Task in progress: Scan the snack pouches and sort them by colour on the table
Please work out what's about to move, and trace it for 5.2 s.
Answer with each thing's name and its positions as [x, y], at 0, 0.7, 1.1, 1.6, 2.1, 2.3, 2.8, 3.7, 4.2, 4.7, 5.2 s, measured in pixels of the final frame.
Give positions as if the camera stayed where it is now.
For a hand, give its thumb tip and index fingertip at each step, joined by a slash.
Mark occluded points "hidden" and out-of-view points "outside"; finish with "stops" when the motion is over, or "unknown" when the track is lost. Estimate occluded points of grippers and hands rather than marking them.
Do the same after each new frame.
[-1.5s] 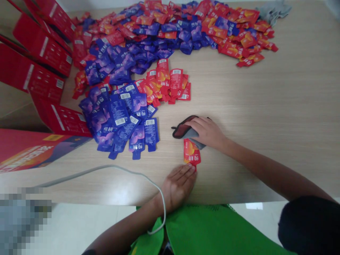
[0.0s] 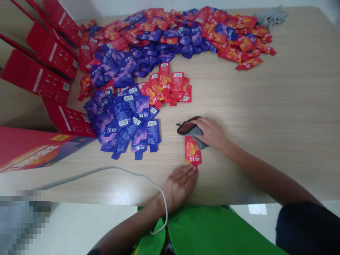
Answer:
grey cloth with black trim: [193, 131] [235, 135] [235, 138] [235, 137] [232, 137] [232, 138] [230, 139] [236, 139] [238, 133] [257, 145] [253, 145]
red and orange snack pouch: [193, 151] [195, 148] [185, 141] [149, 113] [161, 81] [164, 81] [167, 83] [170, 82] stops
red and orange snack pouch: [250, 64] [250, 64] [250, 64] [250, 64] [250, 64] [250, 64] [250, 64] [250, 64] [253, 59] [229, 98] [204, 147]
left hand: [195, 181]/[200, 175] [205, 161]/[195, 142] [180, 148]/[178, 132] [153, 120]/[141, 106] [164, 88]/[154, 72] [162, 91]/[159, 77] [167, 99]/[167, 90] [229, 87]/[224, 86] [244, 77]/[244, 67] [230, 124]/[224, 117] [200, 177]/[202, 165]
right hand: [195, 134]/[192, 124] [232, 131]/[234, 123] [233, 132]/[233, 123] [232, 132]/[231, 125] [230, 132]/[228, 125] [228, 133]/[226, 125] [227, 134]/[225, 126] [233, 139]/[227, 130] [234, 138]/[227, 132] [254, 144]/[242, 134] [246, 142]/[239, 133]

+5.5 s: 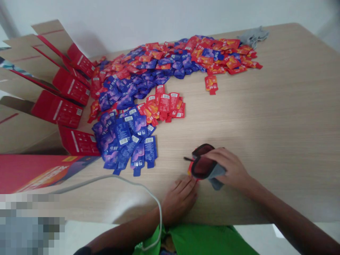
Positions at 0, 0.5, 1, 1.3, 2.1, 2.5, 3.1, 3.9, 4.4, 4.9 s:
grey cloth with black trim: [208, 166] [204, 133] [199, 149] [200, 156] [195, 172] [206, 135] [202, 137] [203, 133] [197, 152] [193, 174]
red and orange snack pouch: [192, 171] [199, 164] [197, 167] [196, 172] [199, 156] [198, 164] [198, 162] [198, 163] [196, 167] [198, 156]
right hand: [209, 170]/[203, 159] [206, 139]/[201, 128] [200, 152]/[195, 143] [202, 161]/[195, 149] [196, 176]/[189, 168] [207, 140]/[203, 127] [203, 142]/[198, 131] [204, 138]/[200, 127] [198, 155]/[193, 146] [196, 177]/[189, 168]

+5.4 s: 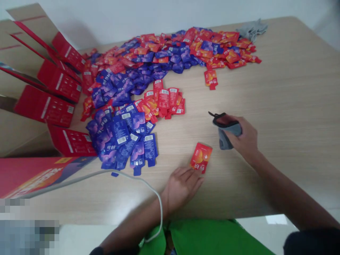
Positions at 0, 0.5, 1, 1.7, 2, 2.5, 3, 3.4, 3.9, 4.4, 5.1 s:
grey cloth with black trim: [226, 129] [240, 142] [240, 142] [215, 153] [198, 155] [194, 166] [201, 130] [196, 153] [193, 168] [203, 132] [208, 126]
red and orange snack pouch: [201, 157] [201, 158] [211, 157] [198, 161] [197, 167] [199, 146] [197, 159] [196, 167] [197, 147] [197, 159] [196, 159]
left hand: [203, 180]/[202, 174] [206, 152]/[198, 139] [212, 165]/[217, 162] [196, 188]/[203, 183] [195, 188]/[202, 183] [196, 187]/[202, 182] [198, 187]/[203, 182] [197, 187]/[202, 182] [195, 185]/[199, 185] [197, 186]/[202, 181] [198, 184]/[202, 180]
right hand: [223, 130]/[225, 117] [236, 139]/[239, 130] [235, 138]/[237, 130] [216, 159]/[211, 147] [198, 160]/[192, 152] [200, 164]/[193, 153] [202, 137]/[197, 125] [196, 158]/[190, 150] [198, 169]/[191, 161] [202, 138]/[198, 125] [207, 128]/[205, 117]

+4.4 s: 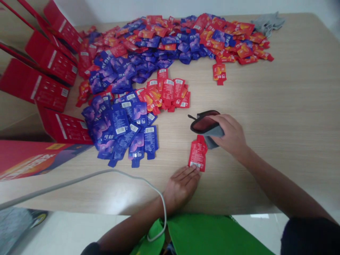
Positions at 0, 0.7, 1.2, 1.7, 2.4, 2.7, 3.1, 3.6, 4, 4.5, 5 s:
grey cloth with black trim: [208, 127] [212, 122] [246, 144] [243, 145] [238, 144] [198, 164] [201, 132] [196, 155] [196, 159] [204, 130] [197, 145]
red and orange snack pouch: [198, 155] [197, 155] [199, 155] [196, 155] [199, 156] [198, 156] [198, 156] [196, 169] [196, 172] [197, 156] [197, 162]
left hand: [197, 182]/[202, 177] [198, 180]/[202, 176] [206, 145]/[197, 132] [206, 144]/[203, 142] [196, 191]/[199, 180] [197, 193]/[200, 186] [199, 193]/[201, 185] [196, 191]/[201, 186] [194, 189]/[200, 186] stops
right hand: [206, 134]/[204, 120] [212, 124]/[211, 113] [242, 140]/[246, 130] [240, 140]/[243, 131] [235, 141]/[238, 130] [202, 169]/[195, 157] [202, 136]/[197, 126] [196, 158]/[190, 149] [201, 160]/[195, 150] [208, 134]/[200, 124] [199, 146]/[190, 142]

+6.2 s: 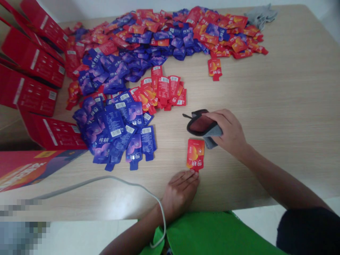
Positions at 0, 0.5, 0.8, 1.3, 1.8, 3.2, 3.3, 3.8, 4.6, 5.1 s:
grey cloth with black trim: [205, 128] [193, 143] [219, 118] [232, 135] [233, 136] [191, 145] [184, 170] [186, 125] [186, 127] [227, 139]
red and orange snack pouch: [195, 154] [195, 159] [196, 152] [196, 155] [199, 150] [190, 160] [187, 145] [189, 156] stops
left hand: [195, 187]/[202, 183] [194, 188]/[202, 182] [200, 178]/[201, 171] [200, 150]/[194, 136] [204, 165]/[210, 163] [192, 186]/[195, 176] [192, 186]/[194, 179] [191, 186]/[195, 176] [193, 187]/[195, 175] [193, 155]/[183, 139]
right hand: [207, 131]/[199, 118] [196, 145]/[187, 137] [218, 120]/[217, 107] [229, 134]/[232, 124] [230, 134]/[232, 124] [194, 148]/[186, 138] [191, 165]/[182, 160] [190, 130]/[183, 119] [188, 130]/[182, 120] [224, 136]/[225, 126]

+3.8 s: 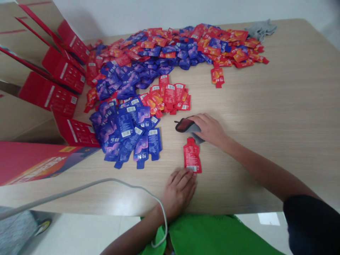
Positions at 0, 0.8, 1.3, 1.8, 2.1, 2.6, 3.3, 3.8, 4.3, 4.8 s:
grey cloth with black trim: [190, 127] [190, 129] [230, 141] [231, 142] [230, 143] [229, 144] [228, 144] [227, 144] [229, 145] [249, 147]
red and orange snack pouch: [192, 157] [191, 157] [193, 156] [187, 156] [175, 142] [161, 98] [160, 97] stops
red and orange snack pouch: [217, 76] [217, 76] [217, 76] [217, 76] [217, 76] [217, 76] [217, 76] [217, 76] [217, 73] [215, 106]
left hand: [194, 186]/[198, 176] [197, 186]/[198, 176] [197, 156]/[187, 141] [194, 159]/[189, 146] [180, 139]/[170, 138] [165, 91]/[151, 76] [166, 98]/[163, 92] [205, 110]/[200, 107] [226, 89]/[222, 77] [224, 125]/[220, 114]
right hand: [194, 132]/[187, 122] [192, 132]/[187, 123] [226, 139]/[228, 129] [228, 139]/[229, 129] [227, 139]/[228, 130] [227, 139]/[226, 131] [226, 139]/[225, 131] [225, 140]/[223, 132] [225, 142]/[220, 134] [242, 138]/[237, 133]

